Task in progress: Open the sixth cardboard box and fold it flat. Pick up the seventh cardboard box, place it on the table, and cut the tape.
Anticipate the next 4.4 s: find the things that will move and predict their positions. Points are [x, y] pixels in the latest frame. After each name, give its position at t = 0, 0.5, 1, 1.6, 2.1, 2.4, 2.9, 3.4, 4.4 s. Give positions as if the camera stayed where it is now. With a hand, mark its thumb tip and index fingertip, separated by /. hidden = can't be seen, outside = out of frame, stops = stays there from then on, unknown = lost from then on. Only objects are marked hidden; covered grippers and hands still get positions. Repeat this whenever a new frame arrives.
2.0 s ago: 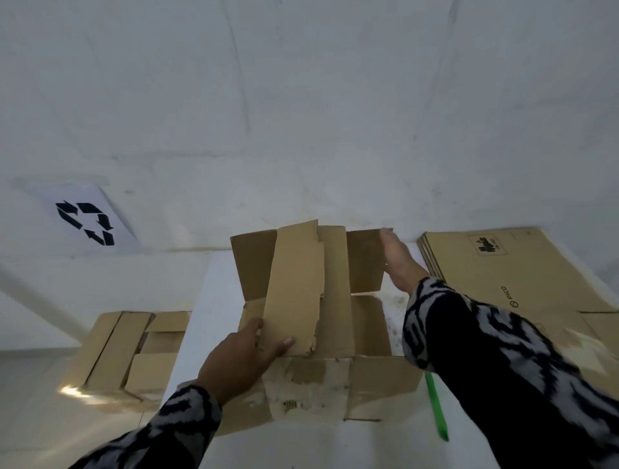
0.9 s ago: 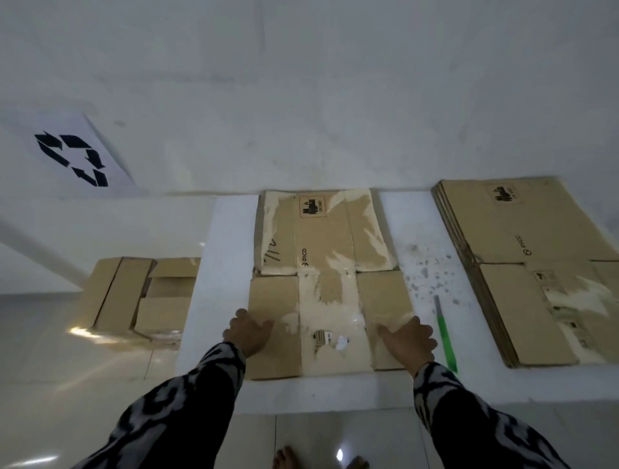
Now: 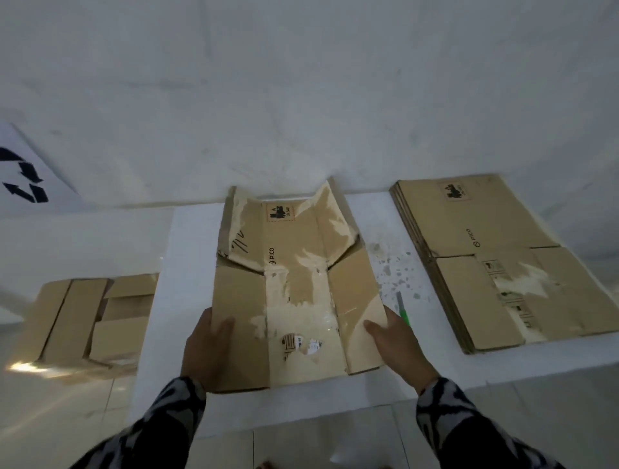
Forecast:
brown cardboard box with black marker scribble: [296, 280] [457, 238] [485, 253] [486, 256] [489, 256] [489, 256] [496, 245] stops
left hand: [231, 315]/[226, 312] [437, 269]/[424, 265] [461, 300]/[440, 293] [464, 298]/[435, 290] [470, 302]/[439, 293] [473, 304]/[438, 292] [472, 321]/[460, 317] [269, 419]/[273, 407] outside
right hand: [366, 319]/[367, 308] [577, 281]/[569, 272] [606, 284]/[602, 282] [606, 292]/[607, 289] [602, 301]/[607, 299] [599, 301]/[599, 297] [571, 310]/[563, 300] [338, 390]/[328, 394] [27, 341]/[20, 343]

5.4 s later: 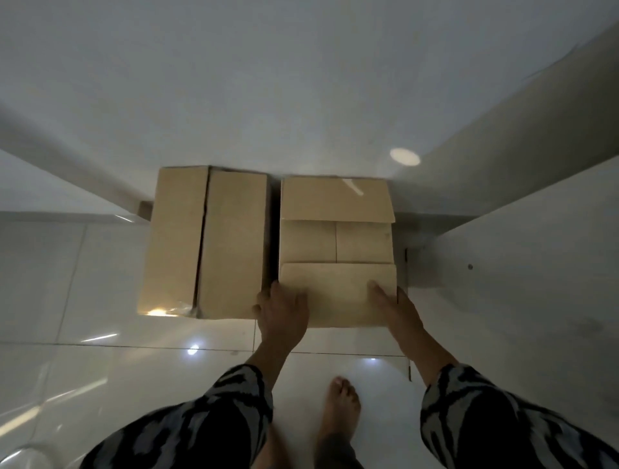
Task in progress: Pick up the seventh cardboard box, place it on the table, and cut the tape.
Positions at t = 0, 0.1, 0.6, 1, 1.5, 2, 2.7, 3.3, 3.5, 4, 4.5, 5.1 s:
right hand: [366, 278]/[376, 284] [384, 280]/[389, 286] unknown

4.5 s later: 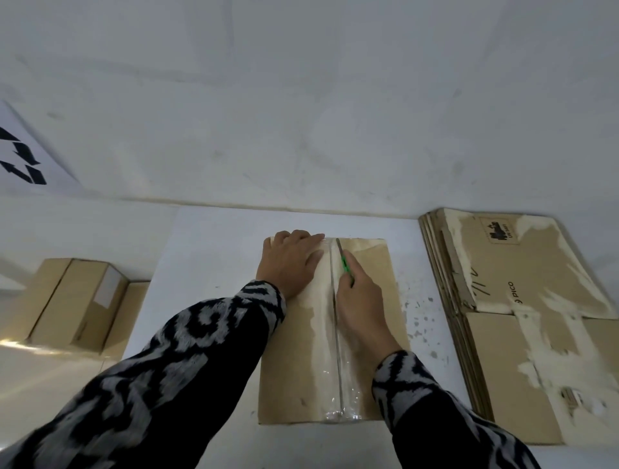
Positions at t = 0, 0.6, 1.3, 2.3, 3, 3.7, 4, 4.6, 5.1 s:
green utility knife: [345, 265] [336, 255] [333, 258] [331, 254] [331, 258] [332, 270] [334, 273] [338, 281] [334, 301]
right hand: [351, 271]/[345, 243] [341, 275]/[339, 245] [335, 272]/[335, 241] [337, 273]/[334, 246] [337, 283]/[333, 251] [339, 287]/[329, 264] [340, 289]/[329, 266] [345, 294]/[331, 270] [343, 309]/[331, 295]

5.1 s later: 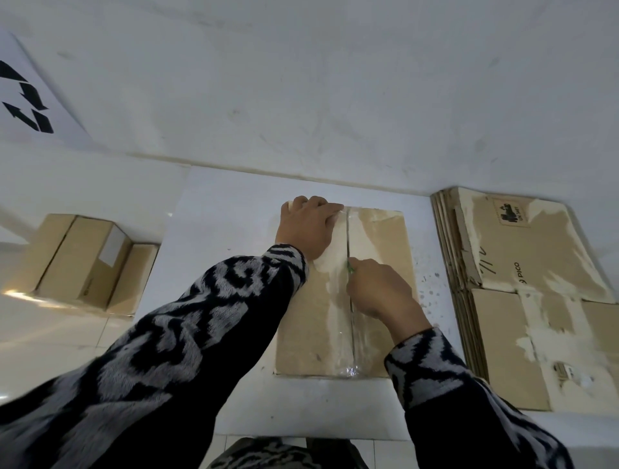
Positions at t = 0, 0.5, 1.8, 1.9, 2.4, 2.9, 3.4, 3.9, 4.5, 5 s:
taped brown cardboard box with white label: [344, 291] [348, 291] [352, 299] [353, 300] [352, 302] [352, 302] [353, 310] [357, 327] [357, 320] [357, 317]
green utility knife: [350, 267] [353, 293] [363, 344] [363, 352] [362, 384] [360, 397] [380, 450] [389, 468] [370, 430] [369, 429]
left hand: [331, 212]/[338, 206] [331, 213]/[339, 204] [327, 299]/[333, 270] [328, 301]/[334, 272] [327, 300]/[334, 272] [327, 302]/[333, 273] [332, 309]/[335, 278] [320, 382]/[332, 333] [319, 371]/[321, 331] [315, 364]/[317, 324]
right hand: [362, 273]/[349, 261] [365, 303]/[352, 273] [377, 358]/[356, 329] [381, 368]/[358, 340] [378, 402]/[358, 360] [377, 441]/[366, 376] [392, 467]/[376, 409] outside/[381, 440] [375, 433]/[359, 400] [373, 430]/[359, 396]

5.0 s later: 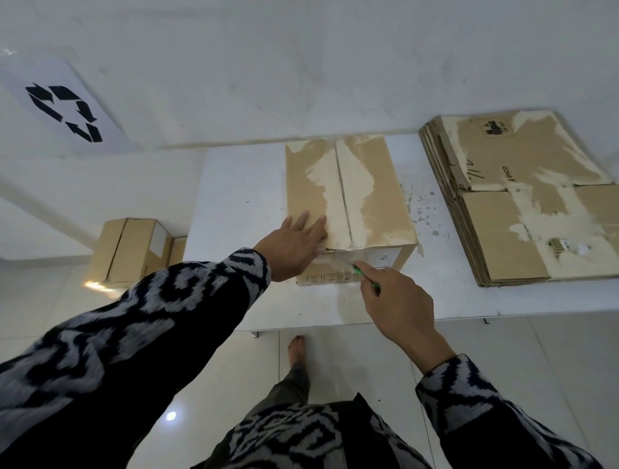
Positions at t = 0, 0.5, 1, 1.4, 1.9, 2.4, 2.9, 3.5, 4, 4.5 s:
taped brown cardboard box with white label: [345, 204] [345, 204] [342, 201] [342, 202] [343, 204] [345, 204] [345, 203] [344, 203] [346, 200] [317, 190]
green utility knife: [364, 276] [355, 267] [350, 260] [356, 260] [384, 283] [387, 277] [370, 267] [373, 281] [428, 260] [428, 284]
left hand: [318, 243]/[317, 219] [319, 246]/[320, 224] [305, 255]/[315, 234] [308, 251]/[316, 228] [337, 257]/[329, 218] [331, 265]/[321, 209] [328, 264]/[321, 210] [328, 264]/[320, 212] [325, 261]/[319, 208] [307, 213]/[278, 192]
right hand: [365, 272]/[354, 256] [361, 266]/[355, 251] [358, 259]/[354, 247] [363, 261]/[359, 248] [394, 286]/[375, 287] [395, 277]/[379, 274] [380, 270]/[365, 279] [385, 285]/[365, 289] [425, 265]/[436, 260] [390, 150]/[408, 146]

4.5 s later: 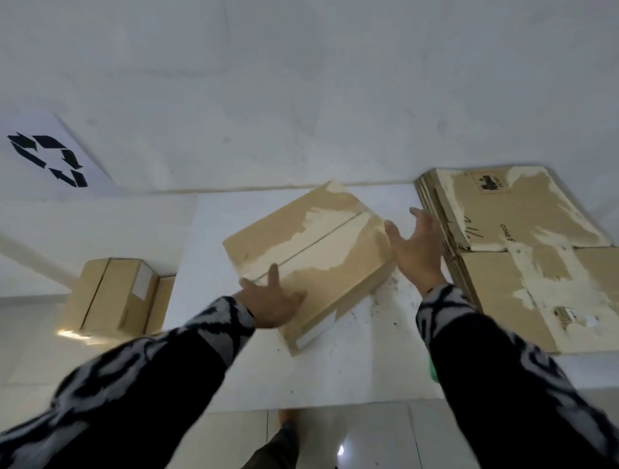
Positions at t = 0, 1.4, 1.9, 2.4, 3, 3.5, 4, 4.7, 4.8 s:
taped brown cardboard box with white label: [311, 259] [337, 262] stops
green utility knife: [433, 371] [449, 335] [361, 366] [360, 356] [352, 350] [360, 346] [378, 360] [376, 370] [376, 370]
left hand: [301, 288]/[270, 259] [311, 316]/[312, 284] [306, 306]/[308, 281] [307, 306]/[309, 282] [306, 308]/[299, 313] [304, 306]/[301, 310] [306, 310]/[300, 313] [304, 317]/[307, 309] [303, 317]/[307, 308]
right hand: [389, 220]/[406, 213] [437, 347]/[441, 348] [365, 358]/[358, 350] [364, 348]/[357, 338] [356, 340]/[352, 342] [363, 336]/[356, 329] [388, 359]/[367, 366] [383, 360]/[358, 360] [383, 357]/[357, 358]

